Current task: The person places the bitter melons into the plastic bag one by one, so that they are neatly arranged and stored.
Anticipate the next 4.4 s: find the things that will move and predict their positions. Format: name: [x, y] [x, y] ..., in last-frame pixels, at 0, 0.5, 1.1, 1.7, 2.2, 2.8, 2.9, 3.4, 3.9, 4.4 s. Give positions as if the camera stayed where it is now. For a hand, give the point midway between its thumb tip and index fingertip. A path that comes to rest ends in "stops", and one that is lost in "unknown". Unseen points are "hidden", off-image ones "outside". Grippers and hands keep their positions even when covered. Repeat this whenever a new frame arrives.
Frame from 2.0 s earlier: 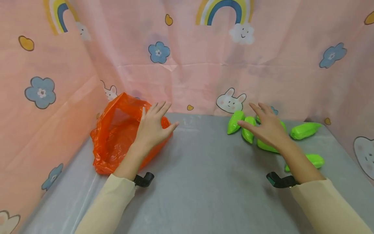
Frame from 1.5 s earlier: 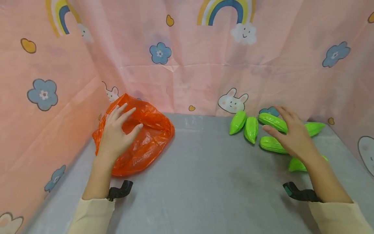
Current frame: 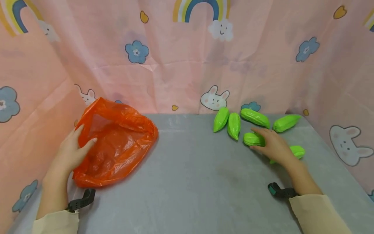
green bitter melon: [257, 140] [254, 134] [246, 134] [222, 146] [217, 151] [216, 153] [216, 154] [216, 152] [210, 149] [196, 141]
left hand: [97, 130] [97, 131] [98, 129] [98, 129] [97, 129] [95, 128] [96, 127] [90, 127] [87, 127] [87, 127]
right hand: [255, 138] [254, 135] [250, 129] [232, 137] [228, 145] [221, 149] [220, 149] [218, 150] [211, 145] [197, 137]

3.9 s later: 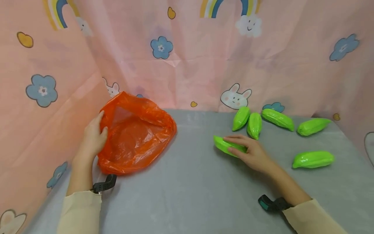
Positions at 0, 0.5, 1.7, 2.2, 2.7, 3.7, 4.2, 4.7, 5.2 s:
green bitter melon: [230, 147] [216, 138] [168, 131] [148, 135] [138, 133] [129, 144] [129, 143] [133, 147] [133, 147]
right hand: [231, 144] [217, 134] [169, 128] [149, 131] [138, 130] [130, 141] [130, 140] [139, 131] [155, 121]

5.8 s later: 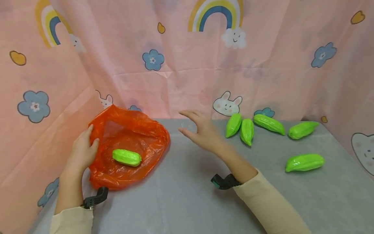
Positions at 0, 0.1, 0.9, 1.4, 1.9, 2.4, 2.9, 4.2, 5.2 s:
green bitter melon: [247, 131] [247, 131] [247, 131] [247, 131] [247, 131] [247, 131] [245, 132] [248, 131] [235, 129]
right hand: [184, 121] [189, 120] [221, 105] [235, 102] [240, 106] [244, 111] [244, 117] [248, 121] [232, 118]

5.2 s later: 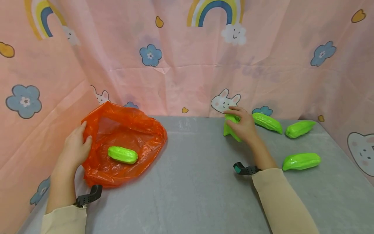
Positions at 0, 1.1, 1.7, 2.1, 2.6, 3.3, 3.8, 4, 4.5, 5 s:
green bitter melon: [233, 127] [200, 146] [199, 146] [199, 145] [198, 145] [198, 148] [198, 151] [197, 152] [189, 149] [173, 141]
right hand: [231, 116] [201, 133] [202, 135] [203, 139] [201, 140] [200, 144] [198, 147] [196, 149] [189, 146] [174, 137]

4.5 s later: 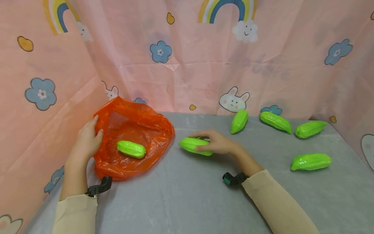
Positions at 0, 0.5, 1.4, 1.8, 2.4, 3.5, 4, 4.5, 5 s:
green bitter melon: [196, 146] [181, 137] [149, 133] [142, 134] [135, 142] stops
right hand: [196, 143] [182, 133] [149, 130] [142, 131] [136, 138] [144, 132] [168, 117] [191, 114] [214, 108]

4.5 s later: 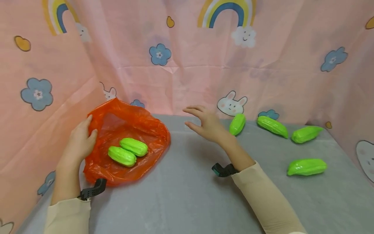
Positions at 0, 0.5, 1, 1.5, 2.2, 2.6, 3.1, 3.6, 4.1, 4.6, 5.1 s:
green bitter melon: [237, 125] [237, 125] [237, 125] [236, 126] [235, 128] [233, 129] [231, 132] [232, 135] [231, 132] [230, 125] [218, 121]
right hand: [189, 117] [212, 111] [234, 108] [238, 117] [238, 122] [237, 123] [233, 127] [230, 131] [231, 127] [229, 118] [218, 115]

